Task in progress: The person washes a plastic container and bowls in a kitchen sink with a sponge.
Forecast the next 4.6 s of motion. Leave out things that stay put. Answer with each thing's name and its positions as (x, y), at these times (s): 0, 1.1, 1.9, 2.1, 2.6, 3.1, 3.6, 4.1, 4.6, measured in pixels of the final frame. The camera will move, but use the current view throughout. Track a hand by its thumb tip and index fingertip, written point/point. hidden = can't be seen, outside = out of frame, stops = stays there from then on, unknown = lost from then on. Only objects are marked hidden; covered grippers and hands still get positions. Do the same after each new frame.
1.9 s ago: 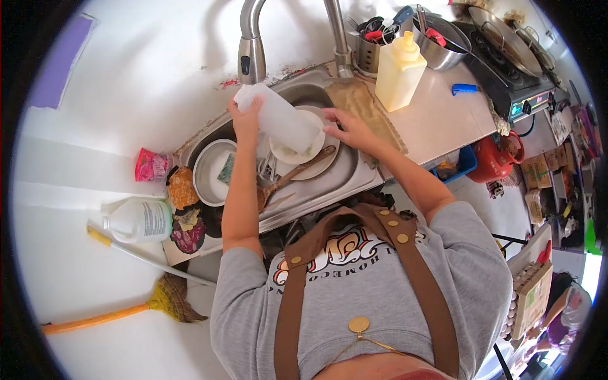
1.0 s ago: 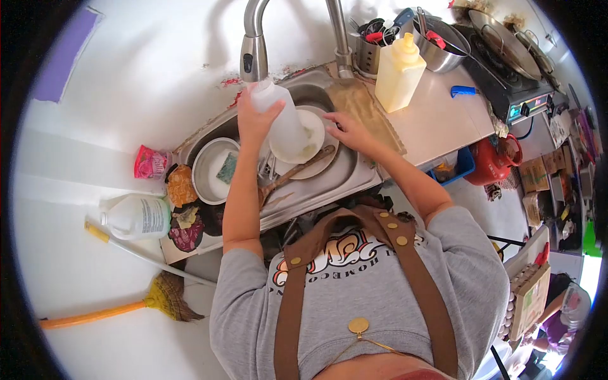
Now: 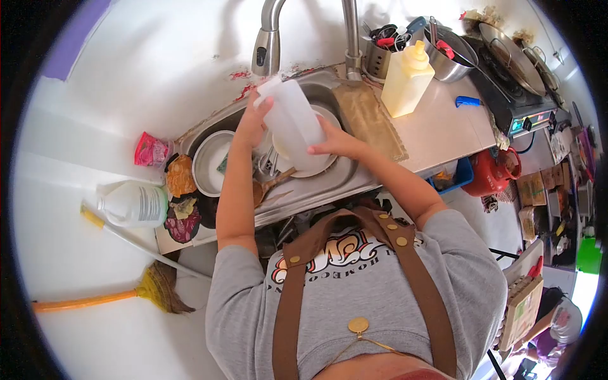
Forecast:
translucent white plastic bottle: (292, 122) (224, 102) (263, 109) (265, 106) (279, 125) (293, 134) (272, 141) (267, 130) (270, 116)
left hand: (275, 99)/(271, 84) (218, 89)/(195, 84) (228, 105)/(236, 104) (254, 117)/(263, 112) (271, 105)/(284, 100) (269, 96)/(278, 87) (256, 111)/(275, 108) (277, 117)/(259, 95) (279, 116)/(255, 86)
right hand: (308, 152)/(307, 113) (323, 116)/(321, 103) (295, 110)/(298, 95) (257, 92)/(264, 78) (265, 122)/(258, 125) (265, 95)/(277, 89) (250, 91)/(253, 92) (272, 91)/(268, 89) (339, 85)/(339, 81)

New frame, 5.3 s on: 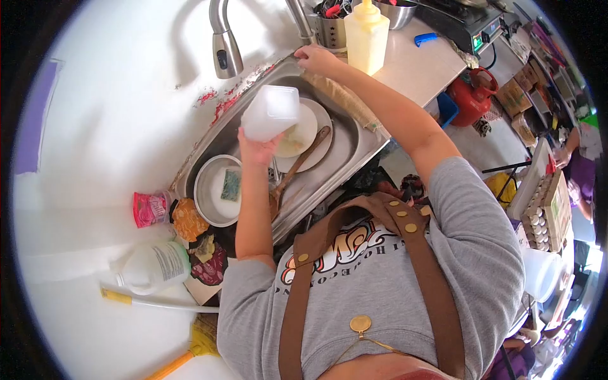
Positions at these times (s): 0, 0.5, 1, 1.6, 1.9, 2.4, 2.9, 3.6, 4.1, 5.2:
translucent white plastic bottle: (271, 113) (288, 88) (328, 95) (406, 77) (478, 99) (522, 244) (477, 257) (473, 264) (475, 259) (475, 256)
left hand: (241, 125)/(260, 112) (273, 104)/(289, 91) (299, 103)/(318, 100) (318, 89)/(330, 93) (301, 97)/(312, 99) (323, 99)/(327, 104) (310, 93)/(314, 99) (316, 99)/(317, 103) (313, 99)/(314, 103) (319, 99)/(320, 103)
right hand: (297, 64)/(296, 55) (304, 104)/(299, 50) (327, 123)/(347, 70) (393, 114)/(416, 72) (472, 126)/(483, 86) (513, 251)/(532, 255) (467, 260)/(480, 272) (470, 265)/(461, 277) (473, 259)/(466, 269) (476, 256)/(473, 270)

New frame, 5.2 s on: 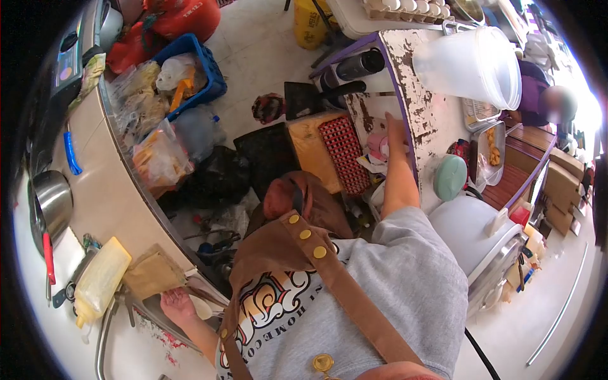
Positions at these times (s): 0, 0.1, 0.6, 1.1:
right hand: (382, 111)/(397, 116) (381, 110)/(394, 116) (383, 111)/(395, 118) (386, 123)/(399, 123)

